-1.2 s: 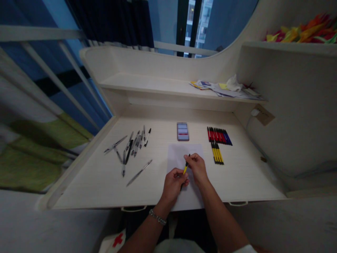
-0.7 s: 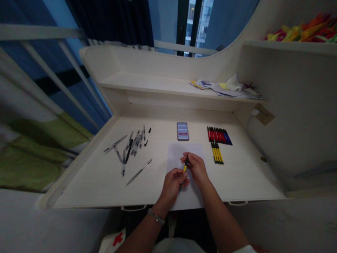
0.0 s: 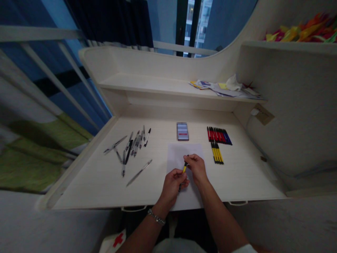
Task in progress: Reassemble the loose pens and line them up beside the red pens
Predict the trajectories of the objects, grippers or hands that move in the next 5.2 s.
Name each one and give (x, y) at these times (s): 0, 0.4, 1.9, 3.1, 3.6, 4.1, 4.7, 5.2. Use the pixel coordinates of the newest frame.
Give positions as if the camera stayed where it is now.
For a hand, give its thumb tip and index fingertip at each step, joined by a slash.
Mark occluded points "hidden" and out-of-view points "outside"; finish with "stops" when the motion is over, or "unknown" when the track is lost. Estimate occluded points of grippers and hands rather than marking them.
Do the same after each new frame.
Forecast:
yellow pen with black ends: (184, 170) (184, 171) (203, 159) (195, 148) (192, 149) (195, 148) (210, 158) (199, 162)
left hand: (187, 174)/(186, 175) (188, 174)/(185, 175) (182, 176)/(183, 172) (181, 171)/(182, 163) (181, 171)/(182, 163) (181, 171)/(182, 163) (183, 171)/(183, 167) (190, 168)/(189, 165)
right hand: (186, 157)/(185, 158) (185, 158)/(185, 161) (214, 148)/(209, 154) (189, 146)/(187, 148) (187, 149)/(185, 151) (190, 144)/(188, 148) (222, 151)/(213, 158) (214, 156)/(208, 157)

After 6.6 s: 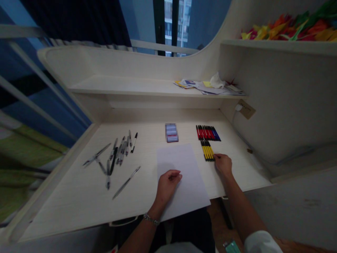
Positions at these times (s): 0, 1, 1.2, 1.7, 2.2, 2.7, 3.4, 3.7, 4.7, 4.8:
white pen barrel: (134, 145) (134, 145) (134, 145) (135, 143) (147, 148) (176, 169) (177, 173) (178, 175) (175, 174) (174, 175)
black pen grip tip: (136, 135) (136, 135) (136, 135) (136, 136) (147, 138) (177, 159) (177, 159) (178, 158) (176, 168) (176, 169)
left hand: (182, 176)/(181, 173) (149, 169)/(150, 167) (135, 155)/(135, 155) (134, 149)/(131, 150) (149, 153)/(147, 159) (176, 176)/(175, 181) (172, 179)/(172, 185) (172, 178)/(172, 184) (178, 174)/(177, 181) (178, 175)/(177, 183)
right hand: (215, 155)/(214, 155) (183, 170)/(181, 166) (183, 170)/(182, 165) (183, 170)/(181, 165) (183, 170)/(181, 165) (183, 169)/(181, 164) (184, 166)/(182, 165) (174, 160)/(181, 160) (175, 158)/(173, 163) (175, 160)/(173, 163)

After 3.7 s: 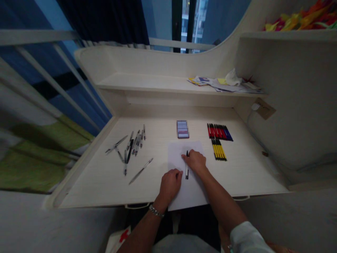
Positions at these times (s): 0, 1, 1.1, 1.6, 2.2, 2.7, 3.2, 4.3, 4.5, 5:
white pen barrel: (187, 169) (185, 168) (184, 169) (185, 179) (184, 173) (183, 171) (183, 171) (176, 176) (178, 177) (179, 179)
black pen grip tip: (187, 154) (186, 162) (186, 163) (187, 161) (185, 156) (185, 154) (184, 154) (177, 158) stops
left hand: (182, 172)/(181, 177) (188, 168)/(187, 175) (188, 169)/(186, 177) (189, 170)/(191, 173) (188, 166)/(188, 163) (187, 164)/(186, 160) (187, 165)/(186, 159) (180, 168)/(179, 162) (182, 168)/(181, 162) (183, 171)/(182, 165)
right hand: (184, 155)/(190, 156) (186, 153)/(184, 157) (186, 154)/(184, 158) (188, 154)/(185, 157) (185, 152)/(184, 154) (184, 150)/(184, 151) (184, 150)/(182, 152) (179, 154)/(180, 157) (181, 153)/(180, 157) (185, 156)/(186, 157)

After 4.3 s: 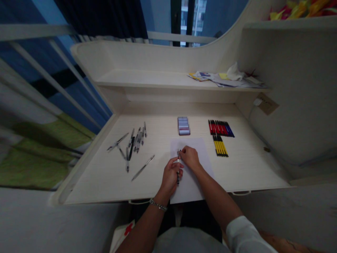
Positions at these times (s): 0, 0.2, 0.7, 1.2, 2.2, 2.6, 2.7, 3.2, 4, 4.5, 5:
white pen barrel: (178, 172) (180, 173) (181, 175) (184, 171) (188, 172) (190, 177) (190, 177) (190, 167) (199, 153) (200, 156) (200, 156)
left hand: (182, 165)/(181, 159) (183, 164)/(183, 159) (184, 168)/(184, 161) (187, 167)/(187, 161) (190, 162)/(192, 165) (192, 166)/(191, 168) (192, 165)/(191, 168) (190, 160)/(190, 159) (188, 165)/(187, 164) (179, 165)/(180, 166) (179, 167)/(180, 168)
right hand: (181, 151)/(182, 153) (183, 150)/(182, 154) (187, 153)/(187, 154) (185, 154)/(184, 157) (189, 158)/(185, 161) (194, 154)/(192, 153) (195, 154)/(193, 154) (193, 161)/(192, 160) (199, 155)/(200, 156) (211, 152)/(208, 156) (204, 151)/(204, 153)

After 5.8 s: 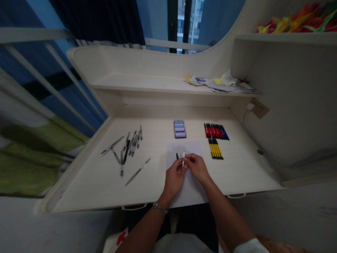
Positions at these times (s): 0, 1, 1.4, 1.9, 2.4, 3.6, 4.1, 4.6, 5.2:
white pen barrel: (183, 161) (181, 165) stops
small pen spring: (181, 157) (181, 157) (181, 157) (181, 157) hidden hidden (183, 156) (184, 151) (185, 149)
left hand: (187, 166)/(186, 160) (183, 169)/(184, 165) (184, 170)/(185, 168) stops
right hand: (185, 158)/(184, 160) (190, 156)/(187, 156) (187, 159)/(183, 159) (186, 158)/(187, 157) (189, 160)/(188, 157) (182, 157)/(182, 158) (183, 157)/(182, 157) (184, 151)/(184, 151) (186, 148)/(186, 147)

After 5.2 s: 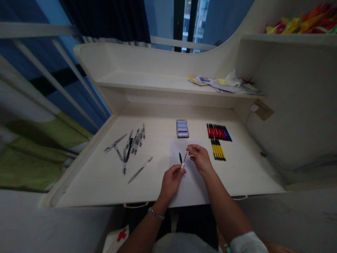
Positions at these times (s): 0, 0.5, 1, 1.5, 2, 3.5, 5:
white pen barrel: (182, 167) (183, 166) (182, 166) (182, 166) (179, 167) (183, 169) (185, 173)
black pen grip tip: (181, 157) (181, 157) (181, 157) (181, 157) (182, 156) (185, 155) (187, 156)
right hand: (189, 148)/(189, 147) (189, 149)/(188, 148) (190, 148)/(189, 147) (185, 156)/(184, 155) (181, 154)/(182, 156) (186, 154)/(186, 152) (187, 153)/(186, 155)

